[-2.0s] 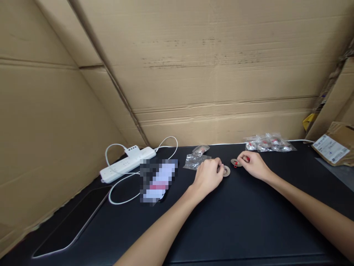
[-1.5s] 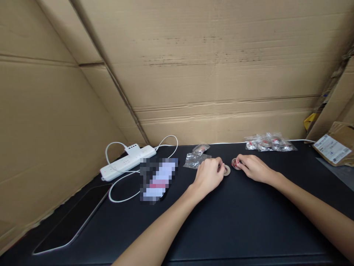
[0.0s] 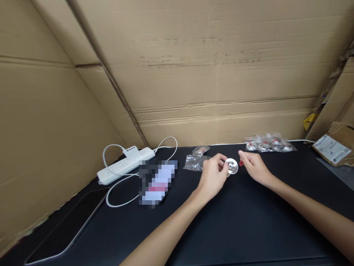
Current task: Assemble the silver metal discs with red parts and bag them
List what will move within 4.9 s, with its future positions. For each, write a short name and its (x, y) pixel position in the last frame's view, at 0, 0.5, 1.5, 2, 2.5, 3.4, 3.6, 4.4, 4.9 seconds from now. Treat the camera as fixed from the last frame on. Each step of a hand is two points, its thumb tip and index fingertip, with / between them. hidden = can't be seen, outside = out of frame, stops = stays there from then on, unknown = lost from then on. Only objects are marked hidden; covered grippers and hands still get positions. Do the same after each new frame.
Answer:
silver metal disc: (228, 174) hidden hidden hidden (231, 174) (222, 159) (226, 159) (230, 161) (231, 160)
silver metal disc: (232, 166) (238, 178) (242, 180) stops
red cord loop: (241, 163) (243, 164) (243, 165) (243, 165) (240, 158) (234, 157) (235, 157) (234, 162) (233, 162)
left hand: (227, 163)/(229, 163) (234, 173)/(232, 176) (242, 182)/(242, 179) (250, 191)/(247, 187) (228, 165)/(227, 162) (225, 158)/(224, 158) (228, 160)/(228, 157) (237, 166)/(237, 160) (236, 167)/(238, 159)
right hand: (239, 152)/(246, 165) (240, 153)/(249, 164) (240, 154)/(246, 165) (240, 154)/(247, 165) (239, 151)/(247, 161) (236, 157)/(233, 155) (237, 157)/(234, 155) (236, 161)/(232, 162) (236, 164)/(231, 164)

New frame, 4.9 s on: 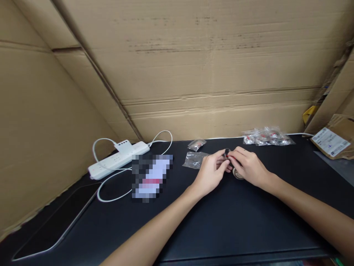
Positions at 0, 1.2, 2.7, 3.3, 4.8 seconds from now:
silver metal disc: (227, 154) (229, 156) (228, 154) (233, 158) (236, 155)
left hand: (232, 161)/(234, 153) (230, 162)/(233, 148) (230, 158)/(231, 155) (230, 160)/(234, 162) unknown
right hand: (232, 158)/(227, 159) (232, 155)/(228, 155) (231, 156)/(226, 147) (227, 165)/(228, 157) (229, 160)/(238, 157)

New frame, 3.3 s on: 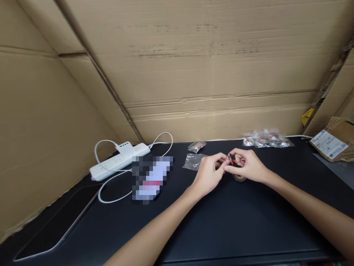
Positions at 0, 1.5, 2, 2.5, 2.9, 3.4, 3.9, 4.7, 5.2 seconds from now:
silver metal disc: (232, 160) (235, 157) (238, 157) (238, 157) (229, 163) (224, 164) (226, 167) stops
silver metal disc: (239, 177) (239, 177) (239, 177) (239, 177) (239, 176) (239, 175) (235, 164) (220, 155) (221, 156)
red cord loop: (233, 161) (229, 159) (231, 159) (235, 157) (228, 162) (223, 165) stops
red cord loop: hidden (244, 160) (247, 158) (244, 158) hidden hidden hidden (246, 164) (240, 166)
right hand: (226, 167)/(228, 158) (229, 162)/(238, 159) (227, 164)/(241, 161) (227, 164)/(238, 160) (224, 172)/(227, 161) (239, 174)/(243, 172) (235, 161)/(240, 162) (238, 161)/(235, 155) (244, 166)/(236, 165)

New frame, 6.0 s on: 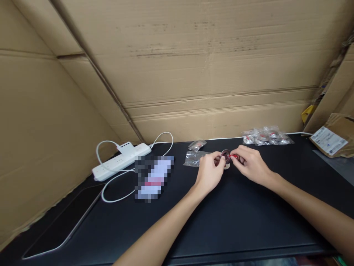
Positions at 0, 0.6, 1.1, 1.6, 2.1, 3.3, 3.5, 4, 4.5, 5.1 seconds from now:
silver metal disc: (226, 157) (229, 158) (226, 153) (227, 154) (229, 155) (236, 152) (232, 151) (228, 155) (225, 157) (229, 160)
red cord loop: (235, 157) (231, 155) (229, 154) (230, 157) (230, 155) (233, 153) (232, 145) (229, 147) (227, 150) (231, 159)
left hand: (226, 157)/(229, 161) (230, 163)/(233, 167) (227, 159)/(230, 155) (229, 161)/(232, 155) (231, 161)/(235, 155) (223, 162)/(226, 161) (227, 160)/(227, 159) (225, 160)/(227, 157) (223, 156)/(227, 155) (231, 161)/(234, 158)
right hand: (234, 157)/(230, 158) (233, 160)/(230, 163) (231, 157)/(225, 155) (232, 156)/(227, 156) (232, 156)/(231, 159) (234, 153)/(231, 151) (236, 153)/(230, 148) (234, 158)/(224, 150) (233, 163)/(221, 155) (231, 155)/(232, 155)

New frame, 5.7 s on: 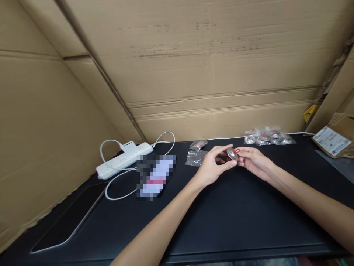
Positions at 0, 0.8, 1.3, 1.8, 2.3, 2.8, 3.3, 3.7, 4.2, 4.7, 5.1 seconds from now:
silver metal disc: (232, 155) (232, 157) (232, 154) (235, 148) (236, 148) (234, 150) (232, 150) (231, 154) (229, 156) stops
silver metal disc: (233, 154) (233, 156) (233, 153) (236, 147) (237, 147) (235, 150) (233, 149) (231, 153) (230, 155) stops
red cord loop: (228, 159) (228, 161) (228, 157) (231, 153) (234, 152) (234, 154) (234, 155) (231, 159) (231, 163) (233, 167) (234, 165)
small clear plastic bag: (195, 157) (195, 157) (195, 157) (195, 157) (203, 159) (207, 155) (220, 164) (220, 166) (218, 167) (221, 171) (223, 170)
left hand: (236, 162)/(234, 146) (237, 164)/(236, 149) (238, 162)/(235, 145) (228, 161)/(226, 141) (203, 167)/(204, 152) (211, 152)/(217, 152) (225, 169)/(233, 165) (224, 177)/(236, 165) (230, 165)/(234, 164) (233, 168)/(237, 167) (232, 164)/(231, 166)
right hand: (234, 152)/(234, 152) (234, 152)/(232, 155) (236, 150)/(233, 153) (239, 147)/(237, 148) (239, 146)/(238, 147) (236, 147)/(234, 149) (234, 151)/(231, 148) (233, 156)/(227, 150) (232, 159)/(224, 156) (232, 162)/(228, 161) (232, 159)/(229, 156)

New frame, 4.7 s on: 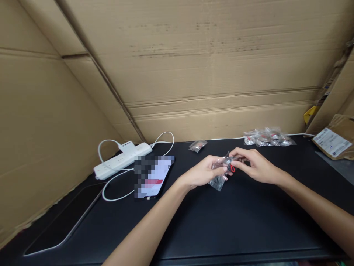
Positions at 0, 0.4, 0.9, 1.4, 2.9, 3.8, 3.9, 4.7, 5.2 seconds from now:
silver metal disc: (228, 160) (230, 159) (229, 160) (227, 163) (229, 170) (232, 168) (231, 167) (232, 170) (230, 175)
silver metal disc: (229, 159) (230, 157) (230, 159) (227, 161) (229, 169) (232, 167) (231, 166) (232, 170) (230, 174)
red cord loop: hidden hidden (234, 163) (230, 159) (229, 170) (229, 168) (229, 167) (230, 172) (228, 175)
small clear plastic bag: (221, 173) (222, 171) (228, 176) (227, 174) (227, 163) (228, 165) (228, 165) (230, 168) (228, 172)
left hand: (233, 170)/(237, 169) (232, 166)/(231, 168) (237, 167)/(236, 163) (234, 164)/(234, 156) (225, 154)/(223, 155) (219, 151)/(223, 155) (219, 151)/(223, 155) (230, 158)/(227, 155) (229, 161)/(228, 164)
right hand: (232, 163)/(228, 162) (232, 161)/(228, 157) (233, 160)/(232, 160) (233, 159)/(232, 158) (235, 153)/(235, 151) (239, 151)/(234, 151) (238, 151)/(233, 152) (231, 159)/(233, 162) (234, 162)/(232, 161)

